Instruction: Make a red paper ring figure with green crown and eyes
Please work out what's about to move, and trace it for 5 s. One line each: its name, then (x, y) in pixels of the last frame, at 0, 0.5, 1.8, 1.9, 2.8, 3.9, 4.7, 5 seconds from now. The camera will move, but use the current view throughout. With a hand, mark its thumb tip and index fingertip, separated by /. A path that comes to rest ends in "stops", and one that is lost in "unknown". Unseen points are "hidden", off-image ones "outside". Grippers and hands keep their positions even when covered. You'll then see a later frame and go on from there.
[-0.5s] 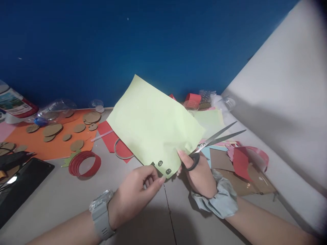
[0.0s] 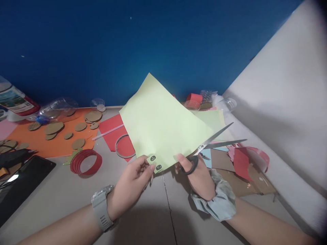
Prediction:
large light green paper sheet: (161, 124) (149, 126) (150, 130) (150, 130) (149, 134) stops
black-handled scissors: (201, 148) (167, 180) (171, 196) (172, 196) (147, 184) (148, 184) (147, 182) (147, 181)
small green paper piece with drawn eyes: (155, 163) (146, 157) (145, 163) (145, 164) (139, 168) stops
left hand: (155, 162)/(148, 173) (143, 152)/(139, 165) (145, 157)/(138, 171) (145, 157)/(138, 170) (139, 164)/(133, 184) (140, 166)/(132, 187) stops
right hand: (176, 150)/(178, 156) (180, 201)/(163, 213) (174, 197)/(173, 243) (171, 200)/(172, 243) (149, 184)/(135, 219) (155, 186)/(141, 227) (156, 187)/(147, 222) (154, 186)/(148, 220)

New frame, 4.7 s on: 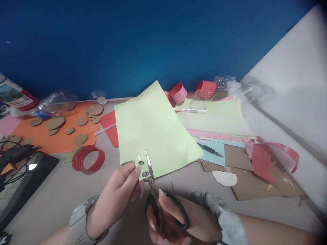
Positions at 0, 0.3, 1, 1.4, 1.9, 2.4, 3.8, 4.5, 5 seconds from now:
large light green paper sheet: (152, 132) (152, 131) (152, 131) (152, 131) (152, 131) (151, 130) (152, 130) (146, 128) (146, 128)
black-handled scissors: (152, 183) (152, 182) (152, 182) (151, 182) hidden hidden (152, 183) (190, 152) (185, 163)
small green paper piece with drawn eyes: (143, 169) (143, 168) (143, 168) (143, 168) (143, 167) (144, 167) (143, 168) (146, 183) (160, 178)
left hand: (143, 164)/(136, 186) (142, 164)/(136, 186) (142, 163)/(138, 185) (142, 163)/(137, 186) (142, 163)/(137, 186) (142, 164)/(137, 186) (142, 164)/(138, 186) (147, 177)/(147, 190) (164, 168)/(155, 184)
right hand: (162, 190)/(153, 226) (161, 189)/(154, 224) (158, 189)/(158, 230) (155, 191)/(153, 228) unknown

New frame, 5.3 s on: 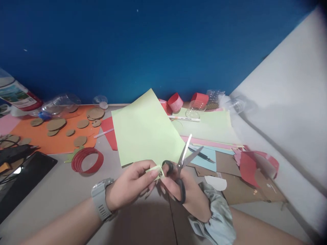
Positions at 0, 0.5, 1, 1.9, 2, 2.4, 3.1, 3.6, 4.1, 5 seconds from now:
black-handled scissors: (179, 167) (172, 167) (161, 166) (160, 171) (160, 172) (159, 171) (159, 172) stops
small green paper piece with drawn eyes: (156, 172) (150, 163) (146, 159) (147, 164) (147, 165) (147, 164) (147, 164) stops
left hand: (160, 168)/(152, 185) (154, 160)/(154, 170) (148, 154)/(147, 164) (153, 160)/(150, 173) (153, 161)/(150, 175) (152, 162)/(148, 177) (152, 162)/(150, 177) stops
right hand: (160, 174)/(163, 180) (156, 172)/(159, 181) (152, 174)/(160, 186) (152, 187)/(160, 193) (152, 187)/(158, 193) (151, 187)/(156, 193) (150, 189)/(156, 194) (149, 190)/(154, 194) (152, 188)/(156, 193) (152, 191)/(159, 194)

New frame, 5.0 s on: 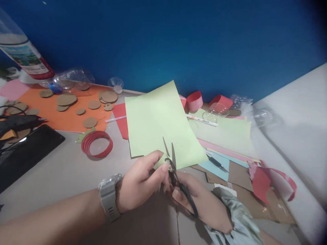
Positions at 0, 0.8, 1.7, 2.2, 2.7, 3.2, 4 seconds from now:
left hand: (169, 161)/(165, 177) (169, 161)/(164, 176) (169, 161)/(164, 175) (169, 161)/(164, 175) (176, 172)/(168, 169) (171, 165)/(167, 184) (170, 162)/(166, 184)
right hand: (171, 190)/(171, 193) (170, 190)/(170, 193) (171, 187)/(171, 193) (170, 189)/(172, 194) (176, 186)/(177, 192) (170, 188)/(173, 193) (175, 194)/(172, 199)

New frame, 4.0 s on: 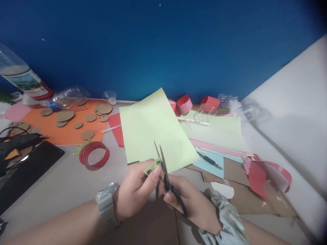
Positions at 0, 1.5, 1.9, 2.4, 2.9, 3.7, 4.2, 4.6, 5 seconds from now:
left hand: (161, 165)/(159, 187) (155, 162)/(153, 189) (155, 162)/(154, 189) (155, 163)/(154, 189) (155, 163)/(154, 190) (153, 160)/(152, 187) (152, 161)/(152, 187) (151, 161)/(152, 186) (151, 159)/(150, 185)
right hand: (164, 194)/(166, 200) (162, 194)/(167, 201) (162, 194)/(167, 200) (162, 194)/(167, 201) (161, 194)/(168, 201) (160, 197)/(168, 202) (160, 196)/(168, 202) (157, 196)/(167, 201) (153, 199)/(168, 201)

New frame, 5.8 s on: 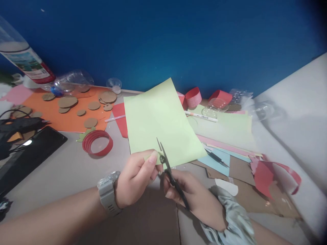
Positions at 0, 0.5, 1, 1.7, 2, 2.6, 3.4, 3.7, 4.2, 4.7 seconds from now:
left hand: (157, 151)/(153, 178) (159, 153)/(155, 178) (162, 155)/(155, 175) stops
right hand: (160, 187)/(174, 191) (169, 190)/(174, 195) (172, 192)/(174, 196) stops

